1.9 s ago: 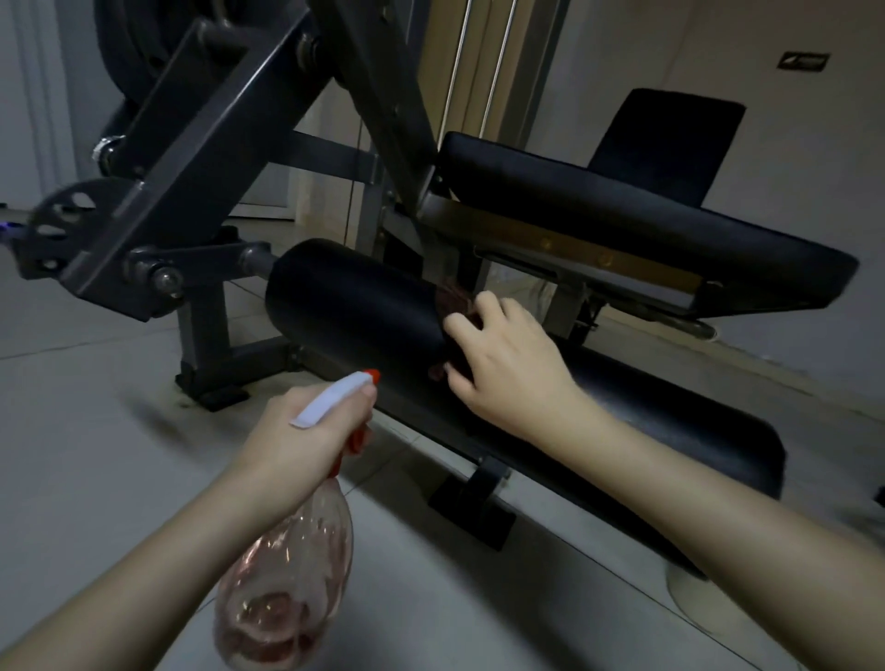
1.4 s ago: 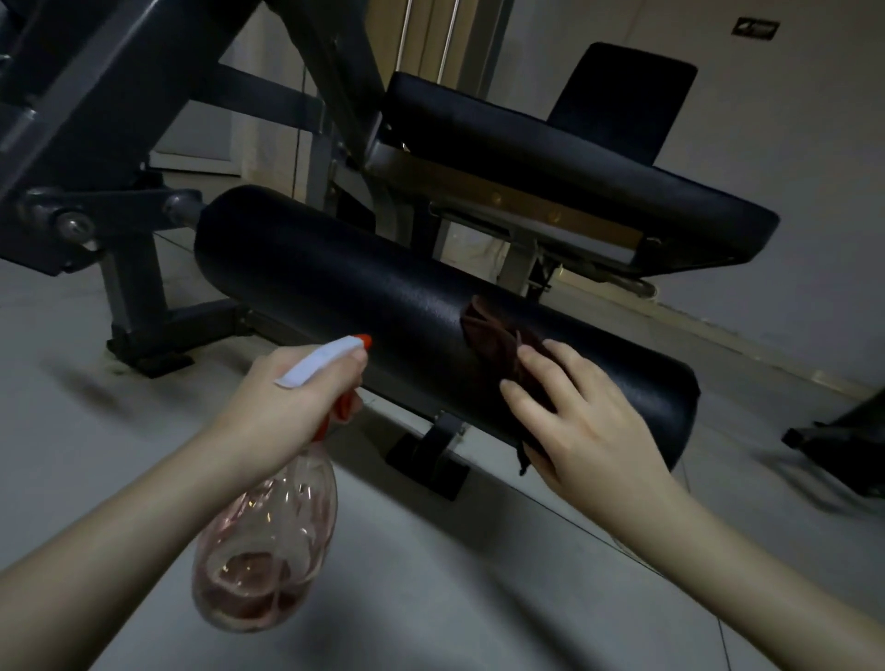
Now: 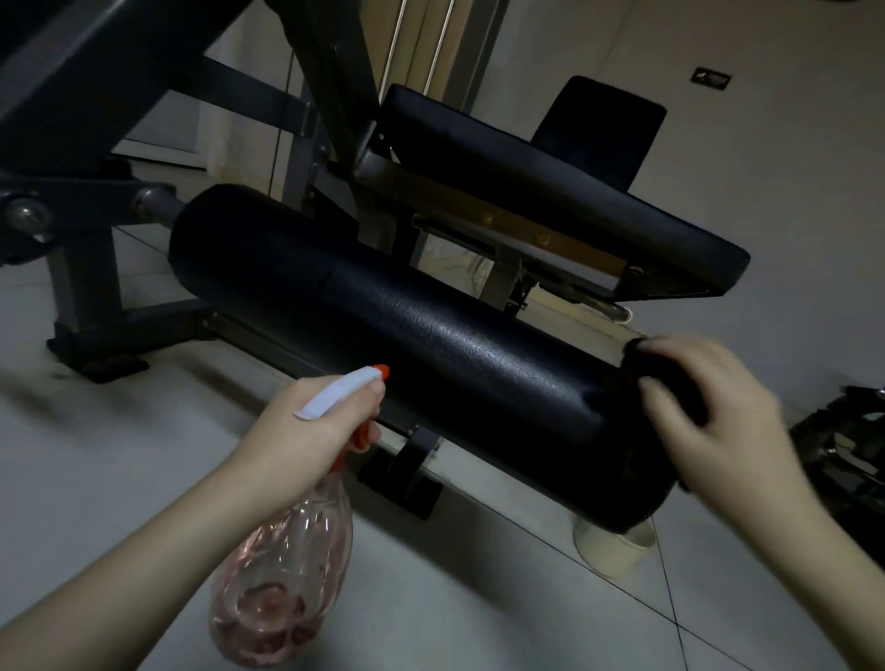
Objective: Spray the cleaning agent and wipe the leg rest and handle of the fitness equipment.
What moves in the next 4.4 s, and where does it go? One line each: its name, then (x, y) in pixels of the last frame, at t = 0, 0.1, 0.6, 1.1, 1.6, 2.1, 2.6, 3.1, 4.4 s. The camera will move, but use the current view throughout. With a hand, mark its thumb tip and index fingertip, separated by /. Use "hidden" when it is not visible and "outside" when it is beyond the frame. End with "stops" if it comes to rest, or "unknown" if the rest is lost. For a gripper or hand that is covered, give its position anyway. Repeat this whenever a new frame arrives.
pink translucent spray bottle: (299, 523) (293, 522) (289, 511) (264, 502) (242, 499) (218, 510) (198, 497) (155, 489) (314, 385)
dark brown cloth: (658, 387) (608, 397) (450, 296) (447, 309) (376, 252) (317, 267) (232, 201) (230, 172) (283, 234)
left hand: (383, 383)/(393, 410) (377, 380)/(382, 414) (360, 376)/(368, 397) (332, 358)/(339, 390) (308, 358)/(316, 390) (280, 364)/(287, 416) (250, 362)/(258, 412) (204, 353)/(218, 400) (291, 244)/(320, 314)
right hand: (634, 380)/(626, 351) (585, 418)/(591, 377) (428, 333)/(434, 307) (415, 369)/(419, 321) (320, 296)/(316, 263) (308, 286)/(326, 221) (217, 217)/(219, 189) (224, 169)/(231, 157) (285, 236)/(276, 216)

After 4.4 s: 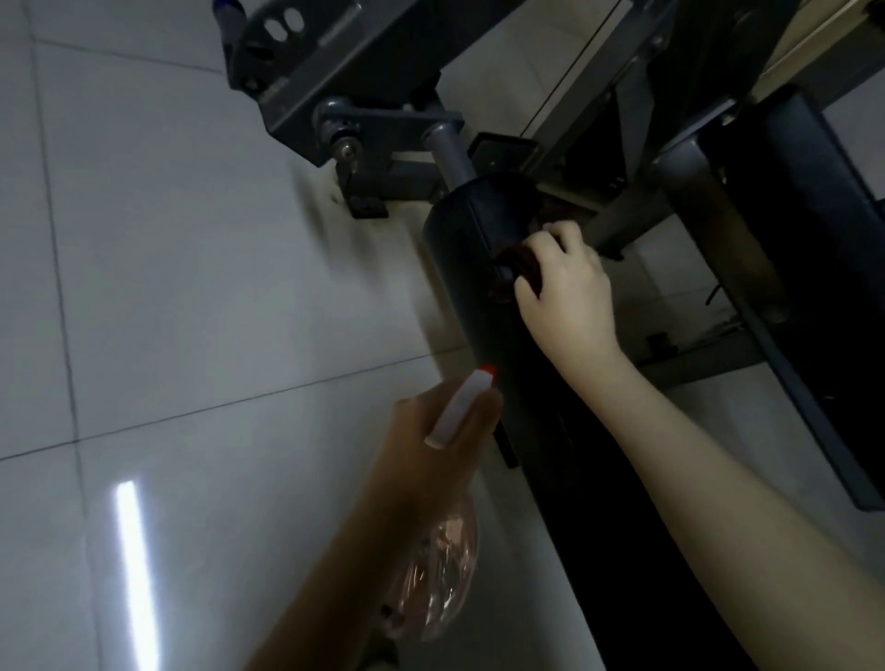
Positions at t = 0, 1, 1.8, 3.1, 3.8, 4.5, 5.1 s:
pink translucent spray bottle: (442, 533) hidden hidden hidden hidden outside outside
dark brown cloth: (520, 266) (505, 133) hidden hidden hidden outside hidden
right hand: (520, 272)/(525, 240) (504, 24)/(465, 69) unknown

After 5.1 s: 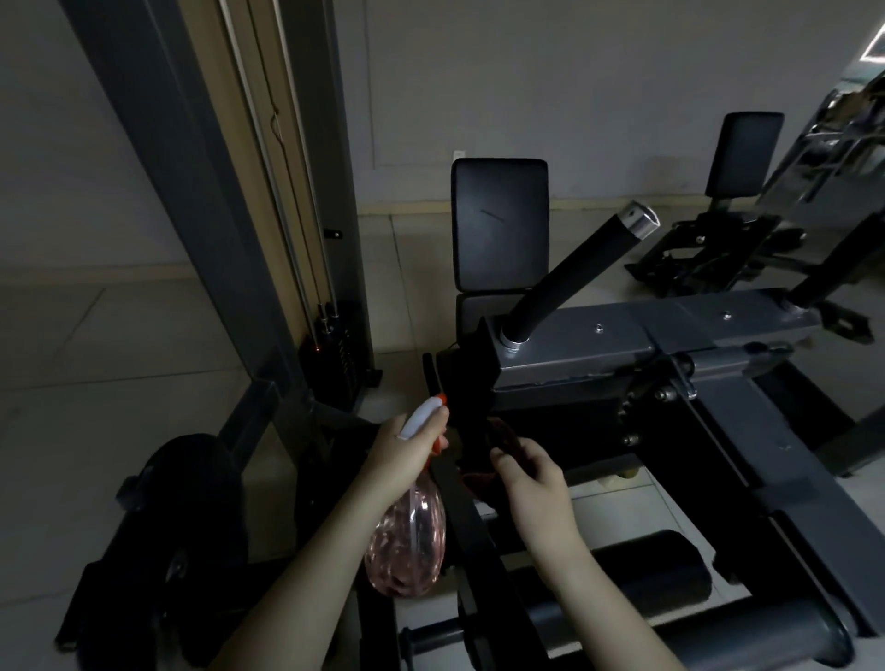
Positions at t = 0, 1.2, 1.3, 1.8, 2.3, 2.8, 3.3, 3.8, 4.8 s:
pink translucent spray bottle: (411, 509) (396, 526) (396, 526) (396, 527) (392, 528) (419, 547) (498, 513) (510, 498) (449, 534)
dark brown cloth: (501, 459) hidden hidden (456, 337) (515, 400) (587, 477) (603, 476) (598, 473) (583, 461)
left hand: (442, 406)/(446, 393) (410, 434)/(420, 419) (410, 434)/(419, 420) (409, 437)/(416, 421) (409, 433)/(421, 424) (478, 464)/(470, 477) (563, 437)/(543, 442) (575, 427)/(552, 440) (485, 447)/(471, 464)
right hand: (492, 452)/(483, 448) (456, 397)/(453, 373) (463, 417)/(463, 396) (453, 372)/(450, 340) (484, 450)/(482, 438) (594, 448)/(586, 449) (617, 445)/(606, 455) (605, 441)/(604, 455) (604, 422)/(584, 426)

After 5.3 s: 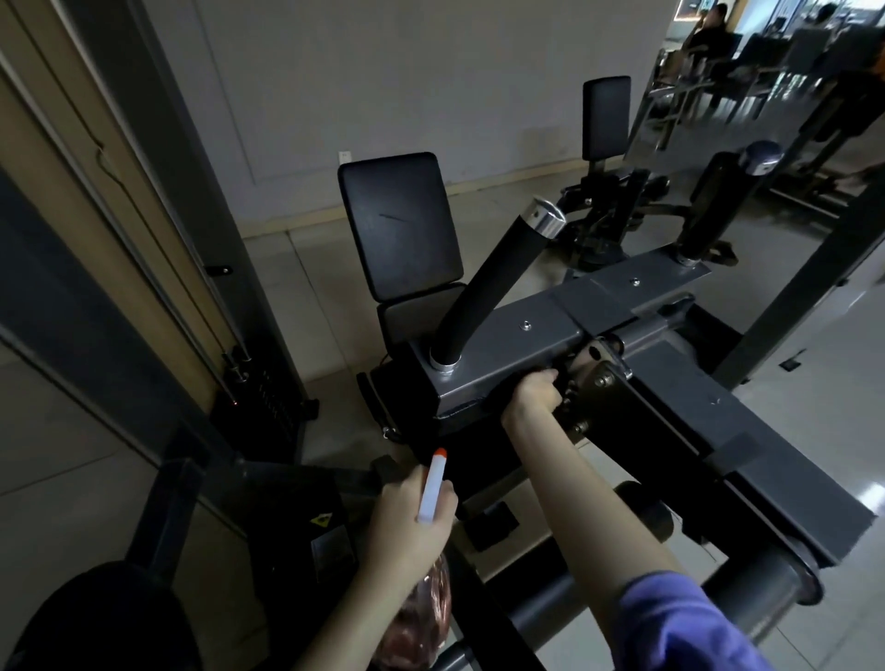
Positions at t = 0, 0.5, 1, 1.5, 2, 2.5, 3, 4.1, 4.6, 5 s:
pink translucent spray bottle: (426, 588) (429, 592) (416, 598) (398, 607) (397, 606) (405, 593) (395, 584) (416, 571) (409, 577) (410, 570)
dark brown cloth: (532, 367) (497, 391) (510, 392) (501, 440) (513, 402) (459, 422) (448, 453) (539, 391) (457, 435) (551, 391)
left hand: (441, 483)/(433, 509) (445, 483)/(436, 511) (429, 487)/(420, 515) (418, 491)/(406, 522) (418, 488)/(407, 517) (418, 487)/(417, 498) (394, 479)/(403, 487) (424, 474)/(425, 485) (410, 475)/(419, 484) (410, 474)/(420, 483)
right hand: (549, 368)/(535, 387) (519, 390)/(506, 408) (525, 392)/(508, 400) (498, 413)/(509, 425) (530, 400)/(522, 424) (479, 429)/(465, 439) (485, 410)/(462, 432) (539, 384)/(535, 410) (458, 413)/(449, 433) (543, 386)/(549, 403)

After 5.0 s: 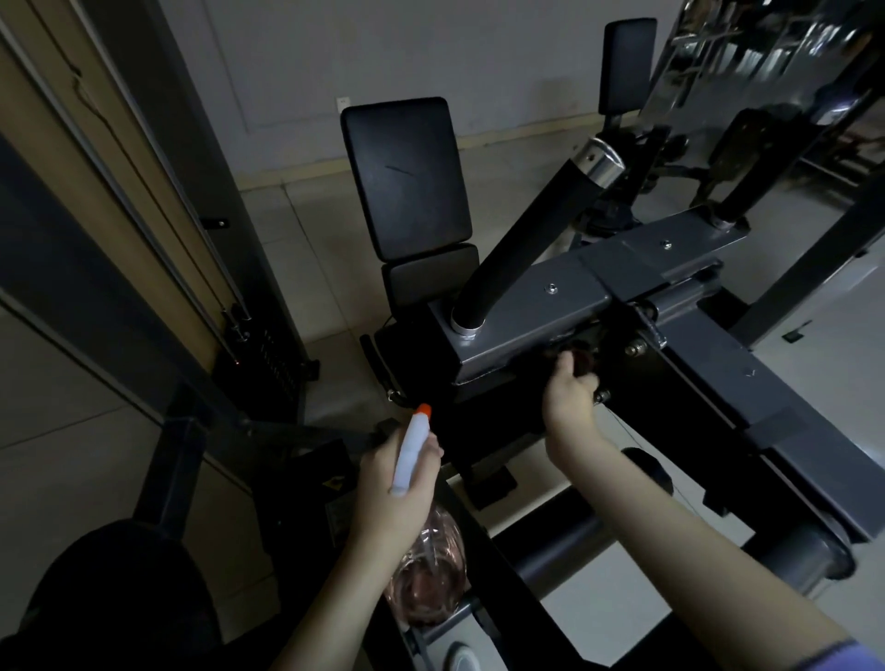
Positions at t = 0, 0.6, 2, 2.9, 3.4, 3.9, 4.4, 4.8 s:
pink translucent spray bottle: (430, 535) (432, 541) outside outside outside outside outside outside
dark brown cloth: (574, 358) (499, 379) (287, 549) (271, 652) outside outside (251, 649) outside
left hand: (429, 440)/(440, 450) (432, 448)/(440, 450) outside outside outside outside outside outside
right hand: (567, 352)/(569, 370) (491, 382)/(503, 381) (268, 566)/(264, 510) (255, 612)/(269, 592) outside/(207, 658) (203, 634)/(239, 630) (230, 596)/(258, 602) outside/(180, 664)

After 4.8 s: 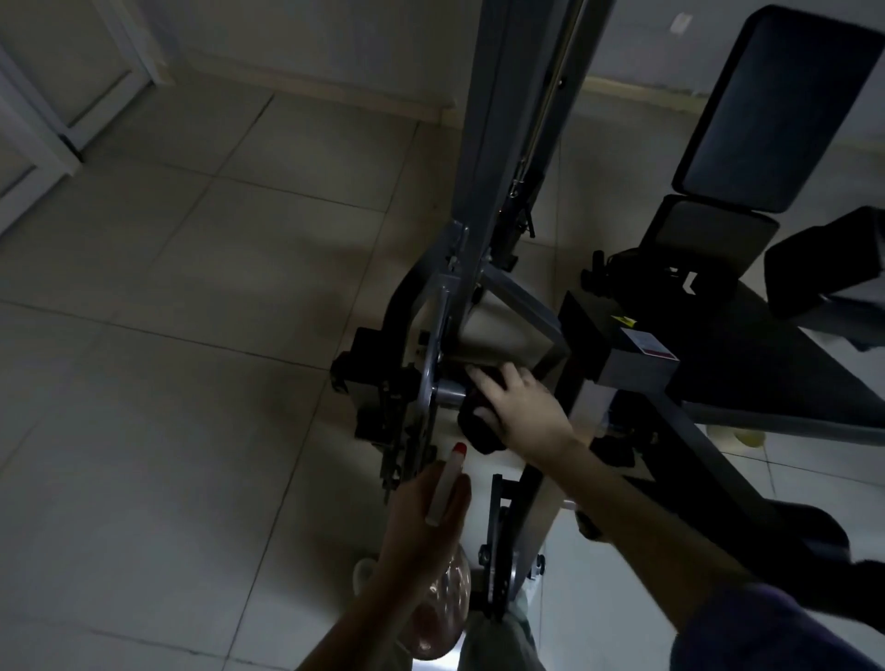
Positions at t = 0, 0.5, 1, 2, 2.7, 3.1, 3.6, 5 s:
pink translucent spray bottle: (442, 573) (442, 565) (459, 549) (459, 570) (464, 557) (467, 551) (453, 562) outside
dark brown cloth: (480, 415) (474, 360) (447, 393) (498, 412) (512, 419) (475, 393) (448, 399) (560, 594)
left hand: (468, 476)/(464, 495) (466, 470)/(465, 495) (468, 453)/(471, 473) (467, 474)/(472, 495) (485, 463)/(483, 473) (483, 458)/(484, 460) (458, 468)/(462, 490) (532, 627)/(525, 623)
right hand: (474, 403)/(474, 361) (490, 344)/(492, 337) (446, 398)/(456, 386) (484, 409)/(490, 378) (519, 392)/(501, 398) (475, 378)/(483, 360) (443, 400)/(447, 362) (560, 563)/(561, 558)

